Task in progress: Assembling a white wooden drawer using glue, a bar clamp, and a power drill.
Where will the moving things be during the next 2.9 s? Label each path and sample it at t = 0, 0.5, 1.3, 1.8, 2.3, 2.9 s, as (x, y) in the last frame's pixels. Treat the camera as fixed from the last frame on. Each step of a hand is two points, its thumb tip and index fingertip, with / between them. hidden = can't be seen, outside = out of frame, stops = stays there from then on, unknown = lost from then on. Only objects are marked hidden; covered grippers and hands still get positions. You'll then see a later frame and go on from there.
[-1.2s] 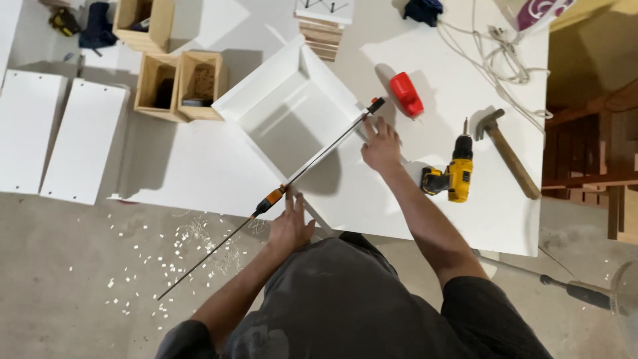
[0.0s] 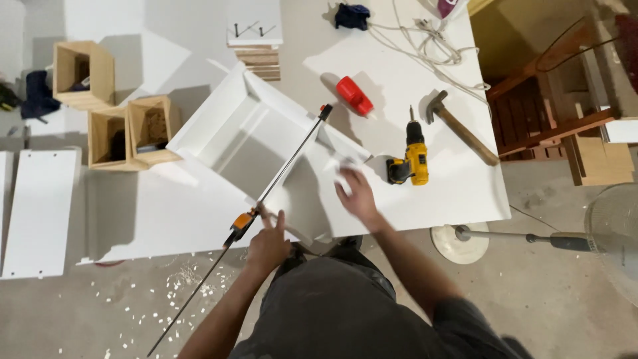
yellow and black power drill: (416, 158) (415, 159) (433, 129) stops
white wooden panel with screws: (254, 20) (254, 20) outside outside outside (410, 228)
left hand: (288, 243)/(280, 213) (318, 177)/(311, 173) (231, 30)/(229, 37) (230, 38)/(229, 41) (309, 79)/(293, 72) (351, 200)/(375, 210)
right hand: (338, 182)/(338, 171) (391, 172)/(412, 162) (411, 183)/(429, 169) (400, 210)/(406, 204) (404, 159)/(406, 152) (436, 219)/(429, 208)

